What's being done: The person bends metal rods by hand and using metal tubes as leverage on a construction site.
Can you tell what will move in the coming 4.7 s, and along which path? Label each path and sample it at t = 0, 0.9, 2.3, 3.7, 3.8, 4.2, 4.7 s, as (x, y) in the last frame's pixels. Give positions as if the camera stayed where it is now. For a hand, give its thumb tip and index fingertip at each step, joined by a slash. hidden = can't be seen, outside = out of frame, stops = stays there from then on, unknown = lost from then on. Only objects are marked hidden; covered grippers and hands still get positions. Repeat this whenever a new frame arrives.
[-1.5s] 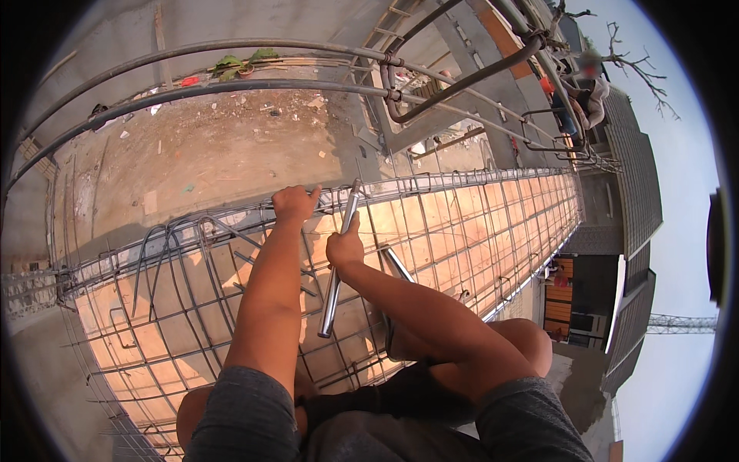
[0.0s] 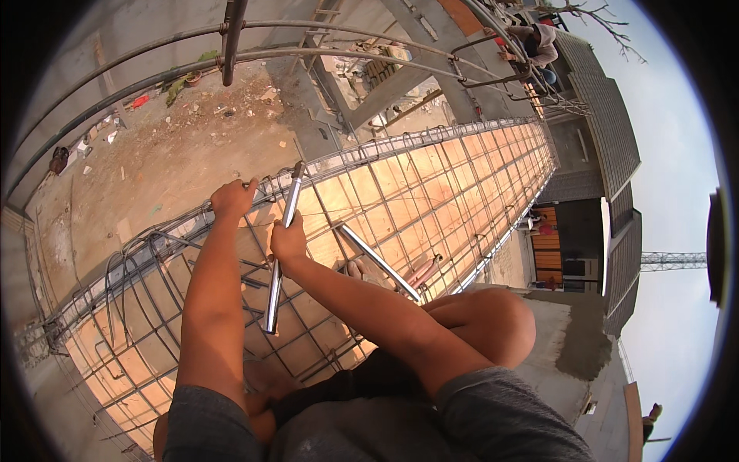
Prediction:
metal tube with rebar bending head: (283, 246) (334, 192) (353, 291) (346, 125) (348, 129) (362, 147) (371, 163)
left hand: (253, 180)/(238, 192) (259, 181)/(241, 192) (291, 186)/(277, 187) (266, 188)/(248, 182) (268, 191)/(250, 185) (265, 192)/(245, 184) (255, 211)/(241, 189)
right hand: (273, 223)/(290, 214) (335, 164)/(331, 181) (348, 301)/(351, 301) (326, 144)/(330, 145) (330, 149)/(333, 150) (359, 158)/(355, 148) (387, 175)/(396, 160)

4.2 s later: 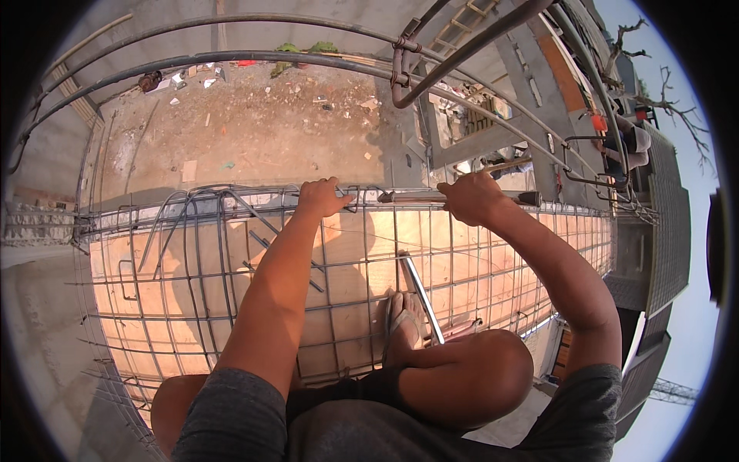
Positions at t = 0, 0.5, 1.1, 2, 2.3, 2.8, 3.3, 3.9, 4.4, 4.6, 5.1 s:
metal tube with rebar bending head: (460, 198) (463, 216) (456, 232) (443, 250) (439, 247) (445, 227) (443, 213) (449, 206) (429, 214) (408, 237) (412, 222)
left hand: (352, 200)/(335, 184) (336, 214)/(330, 187) (322, 206)/(329, 183) (318, 212)/(325, 180) (320, 212)/(326, 181) (319, 212)/(327, 180) (321, 212)/(328, 181) (317, 213)/(321, 188) (313, 213)/(320, 186) stops
right hand: (454, 207)/(452, 196) (474, 234)/(486, 222) (489, 249)/(493, 244) (462, 276)/(463, 271) (460, 275)/(464, 269) (487, 247)/(483, 242) (480, 230)/(480, 226) (447, 211)/(449, 207) (426, 234)/(434, 232) (415, 256)/(422, 250) (419, 247)/(424, 243)

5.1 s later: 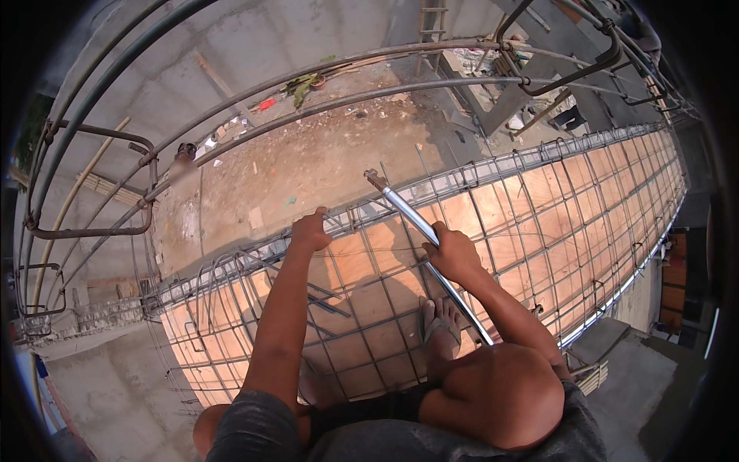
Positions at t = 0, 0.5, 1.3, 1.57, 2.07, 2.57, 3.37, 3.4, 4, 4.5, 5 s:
metal tube with rebar bending head: (417, 221) (411, 271) (403, 314) (412, 309) (408, 306) (407, 305) (415, 299) (415, 299) (469, 246) (443, 197) (421, 184)
left hand: (326, 239)/(323, 210) (327, 239)/(323, 208) (375, 225)/(362, 187) (377, 223)/(368, 195) (374, 219)/(367, 192) (378, 221)/(370, 195) (385, 218)/(378, 191) stops
right hand: (432, 246)/(439, 239) (423, 299)/(429, 287) (419, 335)/(418, 322) (422, 391)/(415, 372) (422, 390)/(409, 366) (413, 331)/(417, 303) (420, 325)/(425, 301) (420, 325)/(425, 303) (455, 228)/(455, 238) (423, 188)/(407, 196) (401, 178)/(391, 189)

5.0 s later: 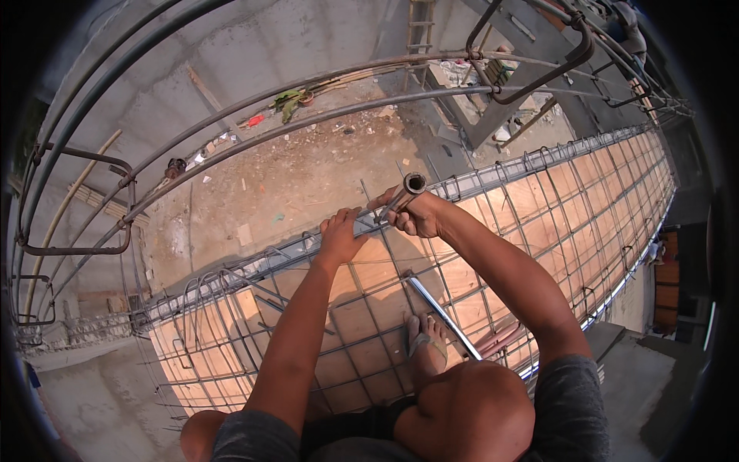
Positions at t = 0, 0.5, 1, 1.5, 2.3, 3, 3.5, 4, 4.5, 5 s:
metal tube with rebar bending head: (400, 201) (360, 161) (373, 160) (378, 163) (373, 164) (361, 165) (357, 168) (361, 166) (348, 165) (366, 156)
shiny metal tube: (446, 318) (446, 318) (446, 318) (446, 318) (438, 309) (476, 251) (422, 124) (367, 112) (348, 139) (358, 138)
left hand: (367, 237)/(358, 208) (354, 103)/(356, 98) (376, 66)/(375, 88) (376, 67)/(375, 86) (364, 78)/(365, 91) (355, 76)/(359, 95) (339, 83)/(341, 102) (328, 90)/(328, 109) (319, 97)/(319, 115) (343, 87)/(343, 106)
right hand: (379, 196)/(370, 207) (367, 165)/(357, 183) (383, 161)/(367, 179) (421, 197)/(417, 204) (429, 307)/(438, 298) (469, 204)/(463, 223) (428, 73)/(422, 89) (356, 76)/(363, 85) (335, 99)/(338, 103) (344, 112)/(348, 107)

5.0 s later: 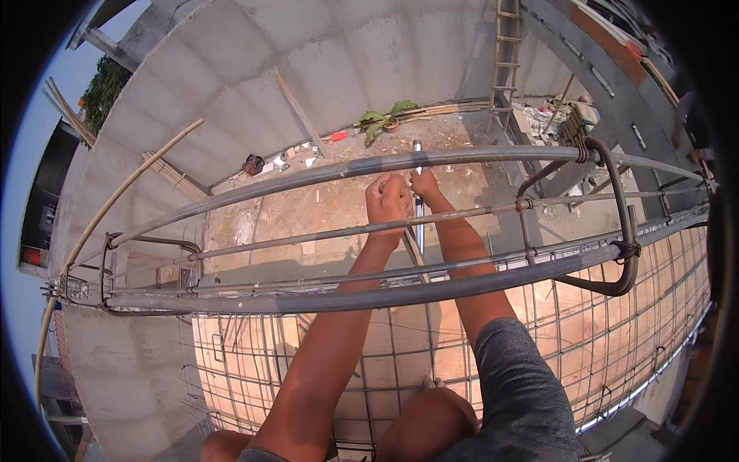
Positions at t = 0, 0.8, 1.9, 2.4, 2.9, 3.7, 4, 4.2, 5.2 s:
shiny metal tube: (419, 199) (400, 182) (408, 201) (422, 217) (445, 245) (436, 214) (443, 220) (445, 222) (462, 234)
left hand: (401, 170)/(399, 190) (414, 169)/(413, 175) (413, 169)/(414, 184) (405, 164)/(405, 179) (401, 168)/(399, 178) (386, 170)/(387, 179) (377, 163)/(379, 181) (379, 165)/(382, 179) (373, 160)/(372, 179)
right hand: (411, 168)/(416, 163) (415, 185)/(418, 191) (420, 191)/(423, 195) (410, 183)/(413, 187) (447, 208)/(451, 218) (439, 146)/(442, 165) (424, 169)/(432, 185) (426, 165)/(435, 182) (457, 153)/(449, 172)

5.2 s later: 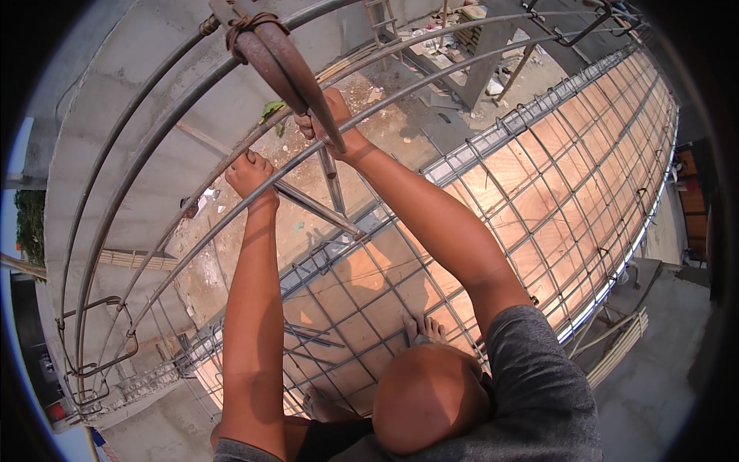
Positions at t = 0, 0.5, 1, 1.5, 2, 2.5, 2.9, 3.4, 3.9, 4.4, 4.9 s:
metal tube with rebar bending head: (307, 203) (301, 205) (305, 204) (311, 204) (306, 206) (303, 203) (321, 194) (311, 203) (312, 235) (261, 255) (306, 318)
shiny metal tube: (326, 162) (321, 166) (344, 174) (385, 222) (405, 227) (395, 261) (406, 240) (405, 237) (435, 242) (406, 244) (482, 254)
left hand: (238, 145)/(245, 161) (236, 143)/(243, 159) (243, 142)/(251, 153) (251, 132)/(265, 140) (261, 136)/(267, 143) (249, 141)/(258, 154) (280, 104)/(289, 117) (272, 135)/(279, 149) (307, 198)/(293, 222) (248, 236)/(239, 253) (346, 339)/(315, 344)
right hand: (297, 94)/(300, 115) (286, 93)/(291, 109) (344, 114)/(346, 136) (421, 213)/(422, 223) (426, 251)/(442, 242) (417, 306)/(423, 282) (441, 273)/(436, 241) (444, 266)/(447, 251) (452, 289)/(463, 278) (429, 285)/(436, 270) (480, 298)/(488, 288)

